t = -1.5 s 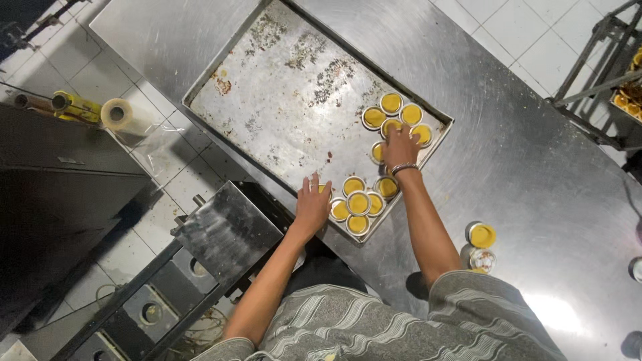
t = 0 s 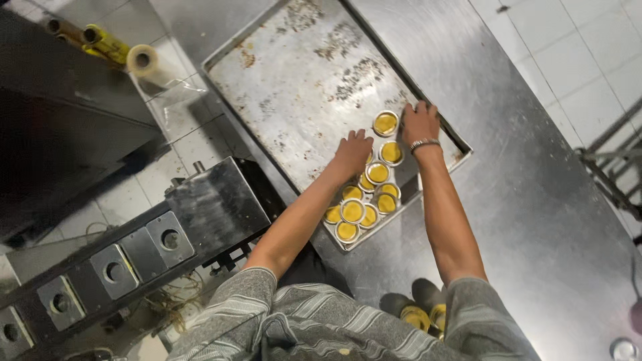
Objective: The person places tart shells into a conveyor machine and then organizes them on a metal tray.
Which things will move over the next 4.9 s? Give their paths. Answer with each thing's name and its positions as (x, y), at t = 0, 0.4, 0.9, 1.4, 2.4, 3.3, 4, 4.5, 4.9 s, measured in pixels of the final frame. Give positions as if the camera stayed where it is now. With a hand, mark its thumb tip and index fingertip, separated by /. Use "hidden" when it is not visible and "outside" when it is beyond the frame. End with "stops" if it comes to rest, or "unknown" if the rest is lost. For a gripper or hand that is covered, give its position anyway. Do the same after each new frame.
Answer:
stack of tart shells in foil cups: (363, 155) (358, 156) (384, 132) (383, 170) (339, 199) (343, 199) (110, 287) (29, 324) (35, 320)
stack of tart shells in foil cups: (409, 122) (410, 133) (385, 149) (401, 187) (404, 179) (391, 184) (253, 184) (122, 266) (61, 300)
left hand: (361, 159)/(368, 141) (359, 163)/(368, 143) (380, 131)/(397, 118) (385, 180)/(400, 160) (346, 219)/(353, 190) (354, 215)/(352, 186) (103, 291)/(118, 258) (46, 322)/(16, 317) (46, 323)/(26, 314)
right hand: (407, 130)/(408, 110) (398, 146)/(416, 121) (376, 155)/(398, 133) (390, 203)/(401, 175) (388, 183)/(408, 172) (394, 163)/(398, 158) (262, 171)/(250, 155) (119, 251)/(117, 245) (48, 313)/(64, 284)

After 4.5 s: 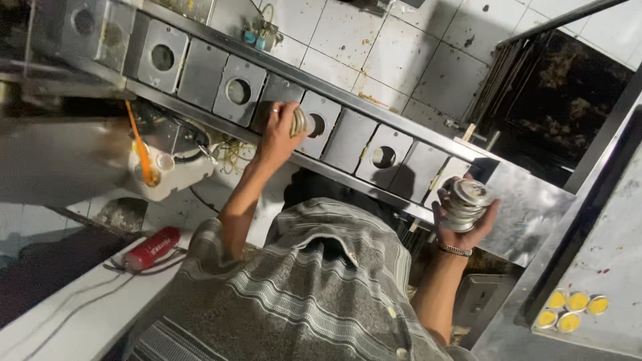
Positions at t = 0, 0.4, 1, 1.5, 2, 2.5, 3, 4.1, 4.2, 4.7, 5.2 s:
stack of tart shells in foil cups: (298, 122) (289, 114) (255, 114) (271, 109) (276, 110) (277, 105) (283, 112) (286, 111) (286, 110) (296, 111) (287, 112)
stack of tart shells in foil cups: (464, 204) (389, 167) (330, 131) (371, 146) (349, 143) (379, 147) (376, 148) (369, 149) (369, 153) (398, 161) (437, 172)
left hand: (307, 134)/(298, 106) (290, 126)/(291, 103) (272, 122)/(255, 95) (285, 121)/(274, 92) (291, 121)/(283, 91) (290, 120)/(285, 89) (295, 128)/(291, 96) (300, 124)/(294, 93) (300, 124)/(293, 92) (311, 124)/(306, 92) (301, 126)/(296, 94)
right hand: (497, 203)/(468, 175) (371, 165)/(388, 146) (331, 144)/(336, 114) (358, 158)/(378, 134) (344, 154)/(357, 130) (359, 150)/(385, 134) (357, 143)/(380, 133) (359, 153)/(368, 138) (358, 157)/(370, 140) (382, 165)/(407, 150) (416, 168)/(447, 160)

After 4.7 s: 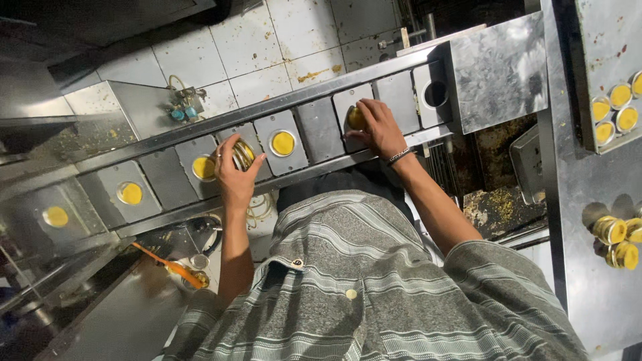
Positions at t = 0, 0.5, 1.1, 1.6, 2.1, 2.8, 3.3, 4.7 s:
stack of tart shells in foil cups: (242, 154) (237, 160) (241, 158) (268, 139) (303, 143) (288, 135) (298, 140) (303, 143)
stack of tart shells in foil cups: (357, 118) (395, 100) (366, 116) (333, 126) hidden hidden hidden hidden
left hand: (262, 153)/(236, 134) (257, 161)/(231, 142) (262, 159)/(237, 137) (288, 142)/(266, 116) (326, 153)/(305, 124) (315, 139)/(290, 115) (319, 152)/(293, 124) (306, 129)/(300, 132)
right hand: (348, 133)/(356, 104) (376, 112)/(394, 85) (363, 128)/(367, 100) (329, 140)/(332, 117) (329, 134)/(328, 130) (331, 136)/(334, 110) (312, 135)/(306, 130) (311, 155)/(309, 140)

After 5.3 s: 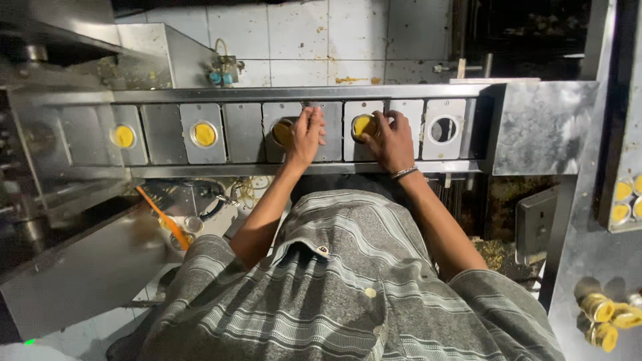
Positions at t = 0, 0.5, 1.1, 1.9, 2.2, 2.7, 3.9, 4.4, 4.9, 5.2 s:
small stack of tart shells in foil cups: hidden hidden hidden outside outside (624, 178) (620, 172) (563, 208) (324, 164) (284, 159)
small stack of tart shells in foil cups: hidden hidden hidden outside outside outside hidden hidden hidden (457, 174)
left hand: (318, 110)/(323, 120) (328, 113)/(330, 114) (388, 139)/(386, 117) (551, 146)/(563, 129) outside outside outside (602, 214)/(589, 229) (344, 174)/(325, 154) (297, 165)/(273, 146)
right hand: (364, 135)/(375, 114) (364, 136)/(372, 118) (439, 165)/(443, 159) outside outside outside unknown

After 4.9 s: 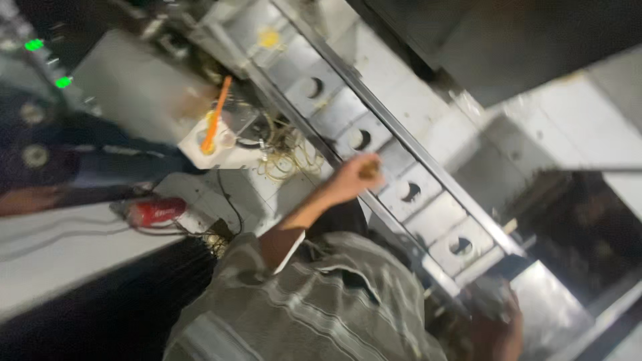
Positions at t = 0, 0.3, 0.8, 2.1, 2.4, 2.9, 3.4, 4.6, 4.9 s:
small stack of tart shells in foil cups: (369, 170) (339, 147) (328, 105) hidden hidden hidden hidden hidden hidden
small stack of tart shells in foil cups: hidden (453, 264) (396, 184) (424, 204) (413, 196) (443, 236) (420, 202) hidden hidden
left hand: (380, 186)/(380, 163) (345, 158)/(345, 130) (333, 117)/(331, 90) (378, 168)/(380, 140) (365, 152)/(361, 126) (386, 179)/(397, 154) (370, 160)/(376, 133) (399, 177)/(401, 175) (402, 193)/(405, 191)

